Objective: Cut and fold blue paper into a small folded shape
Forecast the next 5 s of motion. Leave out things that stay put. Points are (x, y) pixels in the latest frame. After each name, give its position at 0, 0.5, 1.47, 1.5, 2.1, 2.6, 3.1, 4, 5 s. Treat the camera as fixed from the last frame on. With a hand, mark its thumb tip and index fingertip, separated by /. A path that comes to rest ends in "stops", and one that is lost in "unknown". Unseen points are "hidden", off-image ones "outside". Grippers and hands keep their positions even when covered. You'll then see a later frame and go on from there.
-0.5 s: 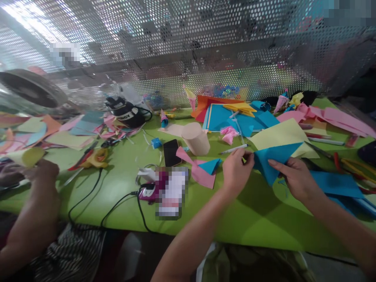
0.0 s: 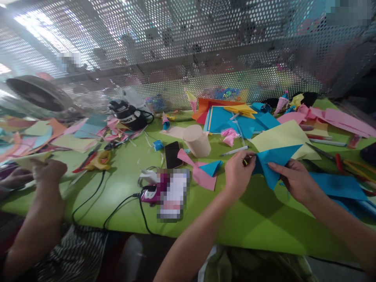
blue folded paper: (274, 163) (273, 162) (278, 162) (278, 162) (279, 162) (275, 165) (276, 165) (276, 156) (282, 155)
left hand: (253, 158)/(256, 158) (252, 158)/(255, 158) (256, 165)/(260, 152) (256, 165)/(260, 152) (260, 159)/(261, 161) (256, 160)/(259, 161) (259, 159)/(261, 160) (258, 160)/(262, 150) (264, 164)/(266, 153)

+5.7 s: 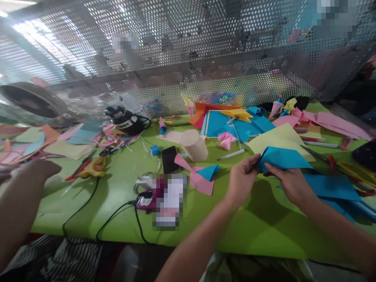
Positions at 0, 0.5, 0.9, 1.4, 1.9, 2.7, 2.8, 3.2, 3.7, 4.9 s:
blue folded paper: (280, 159) (268, 159) (273, 172) (274, 169) (272, 168) (273, 172) (273, 173) (264, 173) (263, 172) (283, 156)
left hand: (260, 172)/(262, 155) (242, 162)/(249, 149) (249, 170)/(263, 158) (251, 171)/(265, 160) (253, 168)/(257, 169) (252, 165)/(255, 163) (250, 164)/(253, 163) (249, 167)/(253, 167) (248, 164)/(250, 161) (258, 170)/(257, 166)
right hand: (265, 163)/(266, 162) (300, 151)/(296, 144) (266, 170)/(265, 159) (268, 166)/(269, 168) (271, 164)/(272, 164) (272, 163)/(272, 160) (271, 163)/(269, 158) (262, 173)/(254, 162) (265, 157)/(256, 153) (263, 166)/(268, 171)

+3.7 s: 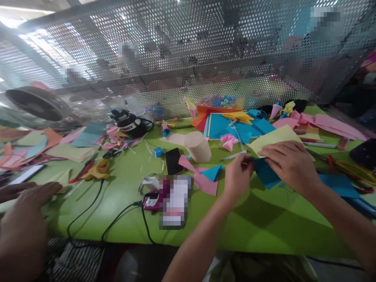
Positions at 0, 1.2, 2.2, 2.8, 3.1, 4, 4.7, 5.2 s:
blue folded paper: (266, 172) (285, 156) (284, 153) (284, 154) (285, 154) (285, 154) (279, 162) (276, 155)
left hand: (252, 163)/(253, 161) (261, 169)/(260, 165) (257, 170)/(261, 165) (257, 168)/(262, 164) (256, 168)/(261, 164) (261, 172)/(264, 167) (247, 164)/(256, 159) (247, 165)/(256, 160)
right hand: (268, 157)/(259, 153) (266, 166)/(271, 170) (265, 166)/(266, 165) (265, 165)/(266, 165) (265, 165)/(266, 166) (265, 165)/(266, 168) (264, 168)/(264, 158) (263, 168)/(261, 167)

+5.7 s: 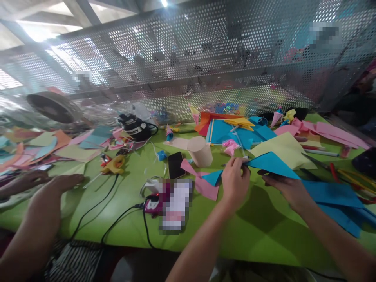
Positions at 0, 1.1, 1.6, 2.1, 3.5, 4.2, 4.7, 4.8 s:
blue folded paper: (272, 165) (275, 179) (277, 181) (278, 181) (275, 181) (271, 177) (269, 173) (266, 167)
left hand: (243, 167)/(250, 163) (246, 168)/(255, 165) (249, 170)/(256, 166) (253, 169)/(256, 166) (258, 173)/(259, 174) (259, 173)/(260, 175) (256, 170)/(258, 171) (252, 166)/(255, 167)
right hand: (262, 176)/(261, 174) (265, 169)/(260, 158) (265, 171)/(265, 170) (267, 169)/(267, 171) (265, 172)/(265, 172) (266, 172)/(263, 166) (270, 168)/(267, 159) (277, 163)/(276, 153)

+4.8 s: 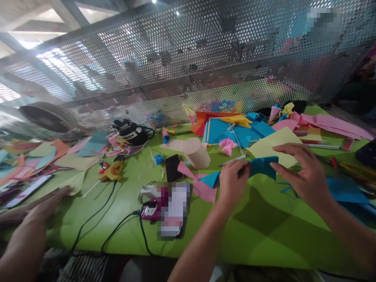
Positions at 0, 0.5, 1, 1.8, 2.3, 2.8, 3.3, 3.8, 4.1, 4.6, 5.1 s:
blue folded paper: (264, 167) (262, 159) (265, 165) (267, 170) (261, 162) (262, 161) (260, 160) (259, 159) (262, 159) (264, 160) (265, 160)
left hand: (249, 166)/(252, 167) (246, 163)/(248, 162) (250, 167)/(253, 162) (255, 171)/(259, 171) (246, 163)/(249, 159) (245, 164)/(248, 159) (249, 166)/(252, 159) (251, 168)/(255, 160) (252, 169)/(256, 161) (252, 170)/(258, 162) (255, 167)/(260, 162)
right hand: (274, 162)/(273, 151) (267, 168)/(270, 149) (264, 170)/(262, 158) (263, 167)/(263, 167) (270, 162)/(272, 148) (263, 168)/(260, 157) (263, 168)/(259, 159) (264, 167)/(259, 163) (264, 167)/(260, 164) (264, 166)/(263, 165) (264, 166)/(264, 166)

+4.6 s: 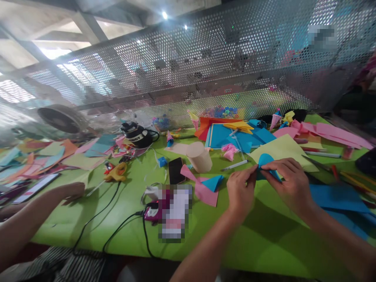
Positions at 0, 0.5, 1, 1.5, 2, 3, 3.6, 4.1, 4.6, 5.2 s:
blue folded paper: (265, 165) (266, 166) (260, 169) (260, 171) (259, 171) (258, 178) (262, 166) (263, 167) (262, 172) (263, 174)
right hand: (264, 171)/(264, 170) (265, 171)/(265, 171) (264, 171)/(266, 171) (262, 173)/(262, 172) (262, 173)/(262, 173) (262, 173)/(263, 173) (259, 175)/(262, 176) (258, 178)/(260, 180) (264, 172)/(262, 168) (262, 172)/(262, 171)

